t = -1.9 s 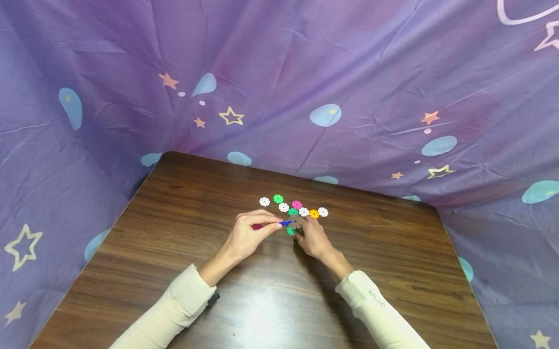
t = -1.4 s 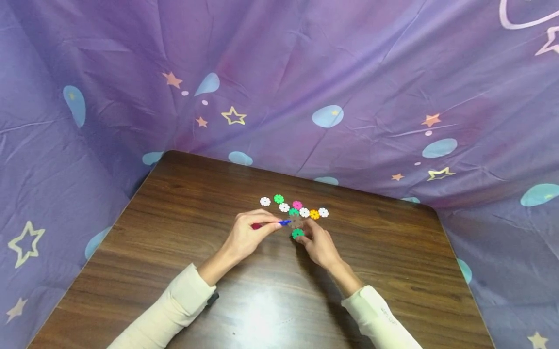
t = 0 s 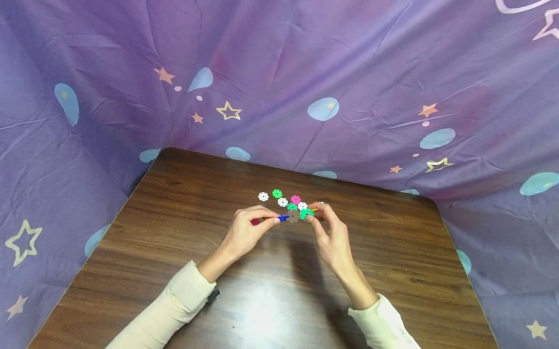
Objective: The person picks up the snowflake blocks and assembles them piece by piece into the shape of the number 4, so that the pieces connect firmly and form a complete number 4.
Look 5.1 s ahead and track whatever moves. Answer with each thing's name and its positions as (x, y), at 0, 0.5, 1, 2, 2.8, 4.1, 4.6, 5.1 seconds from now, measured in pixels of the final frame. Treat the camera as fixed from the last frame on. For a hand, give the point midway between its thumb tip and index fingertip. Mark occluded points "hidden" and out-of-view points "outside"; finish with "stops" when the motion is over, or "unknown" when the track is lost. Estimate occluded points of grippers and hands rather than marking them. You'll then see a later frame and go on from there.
multicolored snowflake block assembly: (279, 219) (281, 219) (280, 218) (278, 222) (276, 219) (271, 208) (263, 205) (265, 206)
green snowflake block: (307, 214) (306, 214) (303, 215) (299, 224) (301, 229) (281, 227) (274, 222) (277, 224)
left hand: (288, 218) (290, 218) (288, 217) (287, 219) (251, 187) (284, 226) (278, 221) (280, 221)
right hand: (315, 211) (315, 212) (310, 214) (309, 221) (312, 226) (294, 227) (304, 223) (293, 222)

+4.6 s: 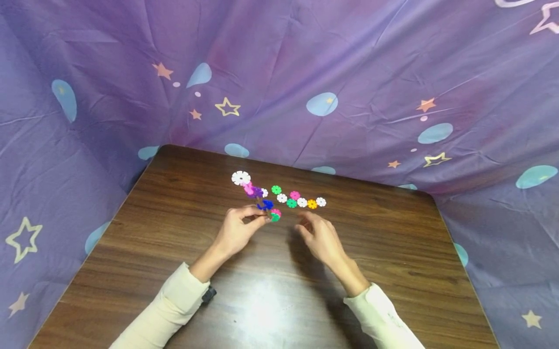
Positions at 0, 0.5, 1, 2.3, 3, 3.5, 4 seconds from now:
pink snowflake block: (276, 211) (276, 211) hidden (291, 212) (287, 210) (284, 208) (282, 207)
right hand: (304, 219) (292, 218) (284, 215) (302, 209) (296, 208) (293, 208) (290, 206)

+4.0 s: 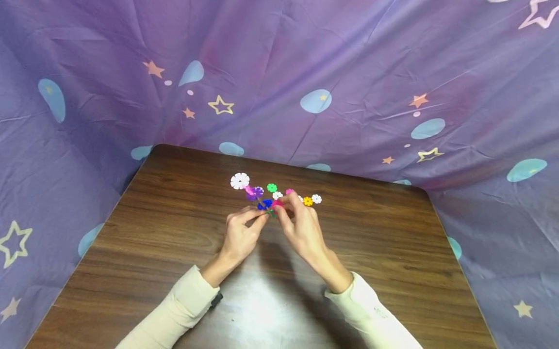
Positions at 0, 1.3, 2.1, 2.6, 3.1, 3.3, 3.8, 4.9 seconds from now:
white snowflake block: (316, 199) (316, 199) (316, 199) (315, 199) (316, 206) (316, 209) (312, 219) (299, 212)
right hand: (285, 204) (307, 217) (322, 205) (323, 198) (321, 205) (324, 208) (322, 214) (310, 207)

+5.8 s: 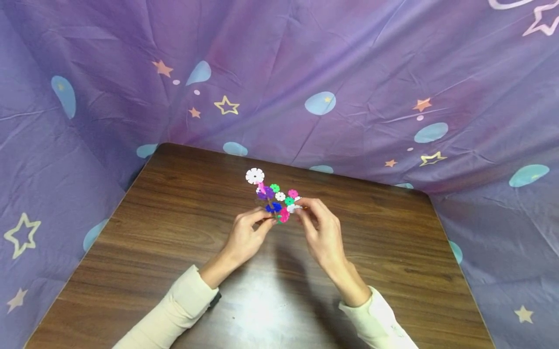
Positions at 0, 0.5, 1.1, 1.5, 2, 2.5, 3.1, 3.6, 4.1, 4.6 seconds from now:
multicolored snowflake block assembly: (272, 204) (271, 202) (266, 200) (265, 196) (262, 197) (262, 198) (264, 200) (266, 201) stops
white snowflake block: (293, 207) (288, 207) (282, 204) (281, 200) (280, 200) (280, 201) (281, 202) (284, 206) stops
orange snowflake block: (309, 204) (309, 204) (309, 204) (309, 204) (309, 204) (309, 204) (309, 204) (309, 204) (306, 209) (309, 220)
right hand: (303, 206) (298, 206) (292, 204) (294, 200) (312, 209) (321, 212) (319, 211) (318, 209) (316, 209) (318, 218)

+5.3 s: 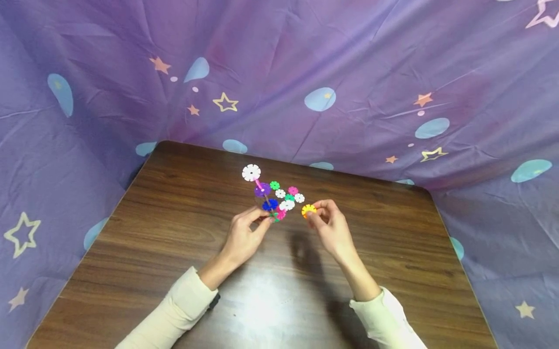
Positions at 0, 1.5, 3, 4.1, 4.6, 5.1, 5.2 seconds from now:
white snowflake block: (286, 205) (285, 204) (279, 198) stops
orange snowflake block: (308, 210) (292, 195) (285, 190) stops
white snowflake block: (299, 198) (299, 198) (299, 198) (299, 198) (298, 201) (299, 210) (299, 211)
right hand: (317, 210) (300, 194) (316, 209) (310, 198) (308, 201) (310, 210) (310, 212)

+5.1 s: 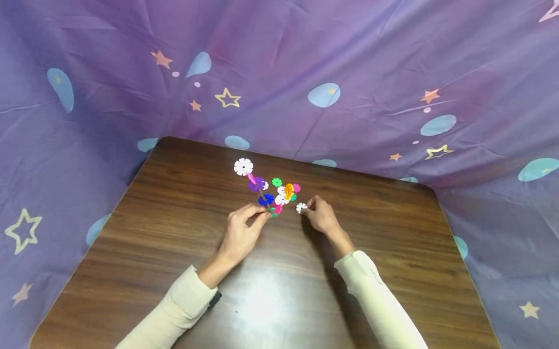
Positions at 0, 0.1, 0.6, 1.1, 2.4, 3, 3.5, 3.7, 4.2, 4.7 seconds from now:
multicolored snowflake block assembly: (266, 197) (265, 197) (265, 197) (267, 199) (273, 200) (268, 196) (263, 192) (263, 195) (256, 207) (251, 213)
white snowflake block: (282, 199) (282, 199) (281, 198) (284, 201) (288, 203) (286, 200) (280, 196) (279, 200) (271, 207) (266, 208)
orange snowflake block: (289, 191) (289, 191) (288, 192) (291, 194) (296, 197) (294, 194) (288, 193) (286, 197) (277, 206) (272, 204)
white snowflake block: (301, 207) (302, 209) (297, 209) (302, 203) (300, 188) (299, 185) (294, 187) (291, 190) (283, 196) (279, 194)
right hand: (313, 208) (313, 210) (308, 208) (313, 202) (313, 186) (312, 184) (307, 184) (304, 187) (301, 190) (315, 196)

